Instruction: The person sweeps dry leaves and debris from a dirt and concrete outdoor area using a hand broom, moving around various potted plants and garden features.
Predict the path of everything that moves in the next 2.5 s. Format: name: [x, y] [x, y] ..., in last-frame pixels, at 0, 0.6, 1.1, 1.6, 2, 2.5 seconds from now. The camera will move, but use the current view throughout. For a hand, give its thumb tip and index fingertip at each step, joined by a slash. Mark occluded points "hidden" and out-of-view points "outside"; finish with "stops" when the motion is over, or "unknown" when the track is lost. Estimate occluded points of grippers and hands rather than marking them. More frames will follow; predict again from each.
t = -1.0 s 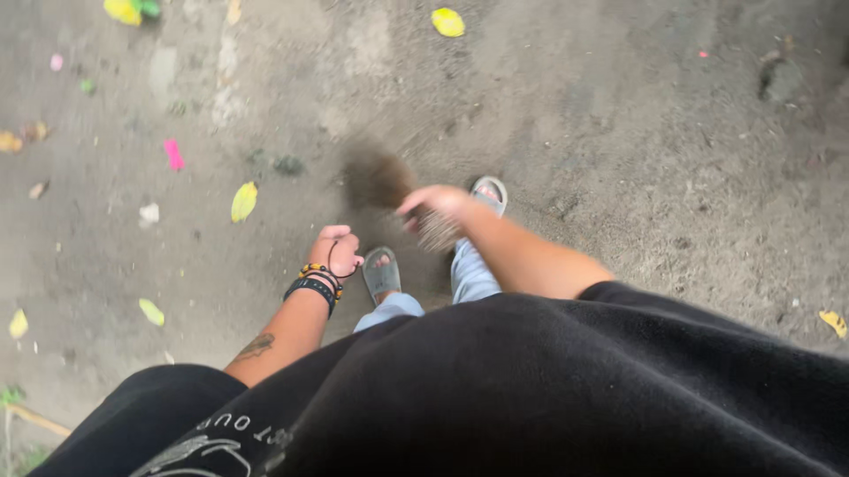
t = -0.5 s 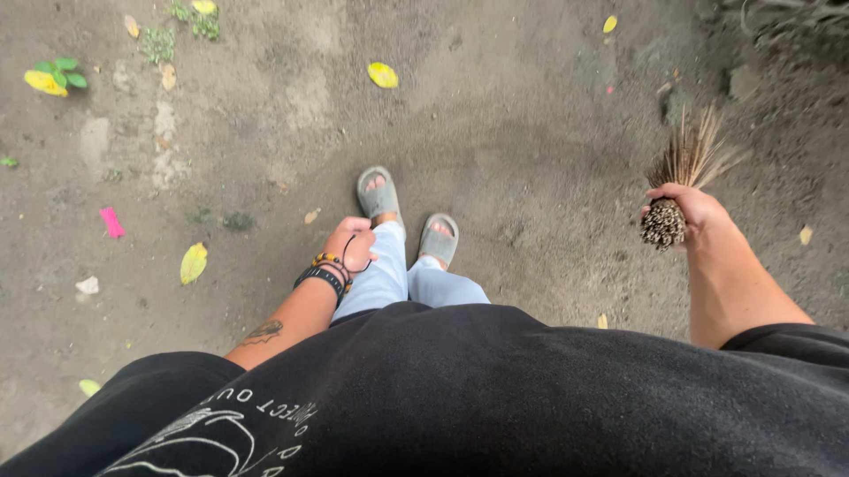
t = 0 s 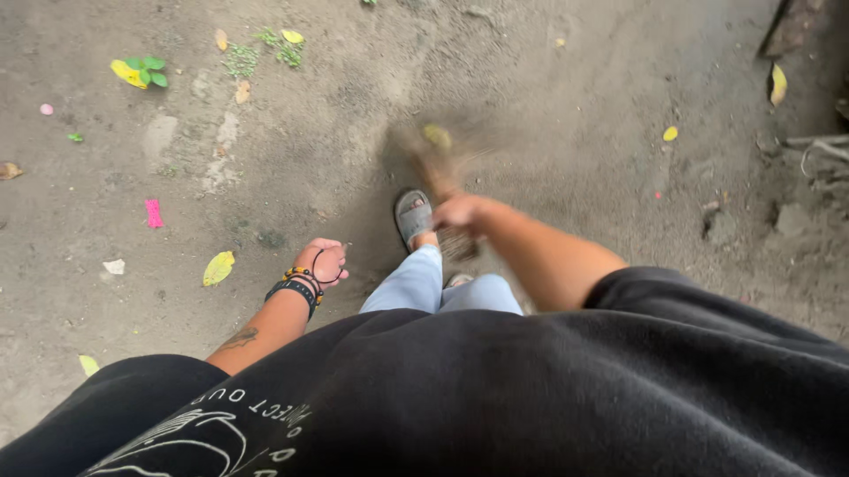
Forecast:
stick hand broom: [443, 188] [499, 50] [783, 239] [780, 119] outside outside
yellow oval leaf: [436, 135] [379, 166] stops
left hand: [342, 251]/[343, 248] [395, 135]/[394, 129] [580, 106]/[576, 105] [527, 77]/[523, 80] [419, 55]/[420, 61] outside
right hand: [437, 224]/[440, 222] [521, 42]/[515, 62] outside/[836, 260] [793, 102]/[792, 115] outside outside

